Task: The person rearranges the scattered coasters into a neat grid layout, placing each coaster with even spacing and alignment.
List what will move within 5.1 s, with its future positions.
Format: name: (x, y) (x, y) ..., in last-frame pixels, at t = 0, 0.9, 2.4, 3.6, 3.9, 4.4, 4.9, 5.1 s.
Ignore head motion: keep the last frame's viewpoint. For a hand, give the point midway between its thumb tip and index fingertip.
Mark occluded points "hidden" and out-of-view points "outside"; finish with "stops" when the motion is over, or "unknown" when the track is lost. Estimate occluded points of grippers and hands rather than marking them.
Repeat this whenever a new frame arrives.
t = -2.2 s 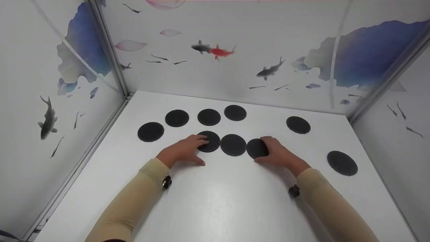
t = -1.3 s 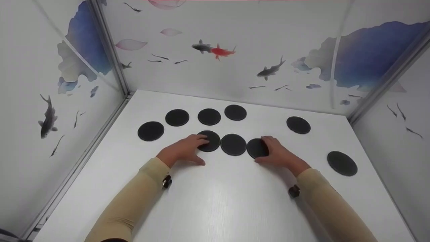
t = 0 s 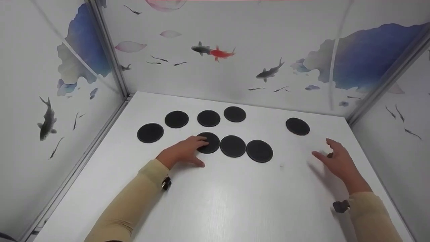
right hand: (322, 147) (346, 163) (345, 166) (344, 167) (343, 166) (340, 163) (338, 162) (337, 161)

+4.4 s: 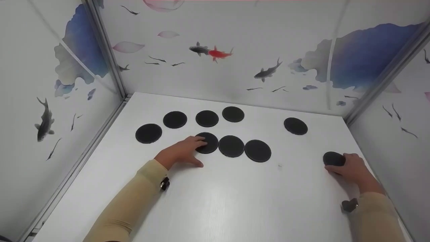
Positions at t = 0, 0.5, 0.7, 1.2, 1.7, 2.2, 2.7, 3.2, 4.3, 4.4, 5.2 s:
round black coaster: (335, 160) (333, 158) (331, 158) (325, 156) (312, 154) (296, 154) (279, 156) (259, 159) (221, 164) (219, 164) (203, 167)
left hand: (208, 155) (208, 155) (209, 154) (208, 154) (209, 150) (197, 144) (190, 141) stops
right hand: (338, 162) (336, 161) (334, 160) (327, 158) (314, 155) (298, 154) (281, 156) (262, 158) (224, 164) (222, 164) (206, 167)

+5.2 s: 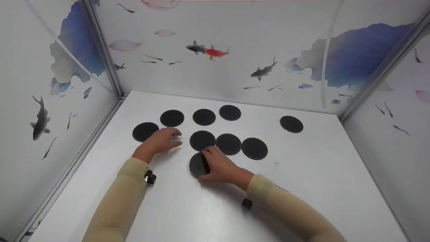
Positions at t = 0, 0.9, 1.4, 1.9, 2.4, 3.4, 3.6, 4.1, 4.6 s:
left hand: (184, 139) (186, 139) (185, 139) (185, 139) (187, 141) (206, 153) stops
right hand: (203, 165) (199, 165) (198, 165) (198, 165) (200, 161) (229, 154) (235, 152) (270, 130) (295, 122)

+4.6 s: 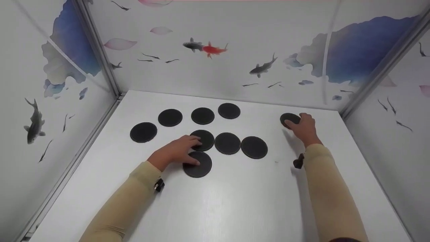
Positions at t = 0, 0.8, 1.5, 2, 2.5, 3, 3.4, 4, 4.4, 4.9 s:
round black coaster: (291, 121) (290, 120) (291, 120) (291, 120) (291, 119) (290, 118) (286, 119) (276, 123) (264, 129) (253, 140)
right hand: (295, 119) (292, 122) (294, 121) (294, 123) (294, 123) (293, 122) (288, 124) (280, 125) (268, 130) (256, 142)

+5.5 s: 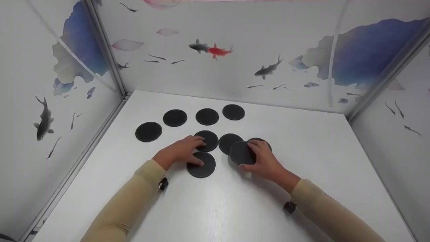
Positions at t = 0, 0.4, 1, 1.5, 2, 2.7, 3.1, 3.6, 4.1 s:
round black coaster: (243, 154) (235, 161) (231, 167) stops
right hand: (247, 155) (240, 161) (236, 167) stops

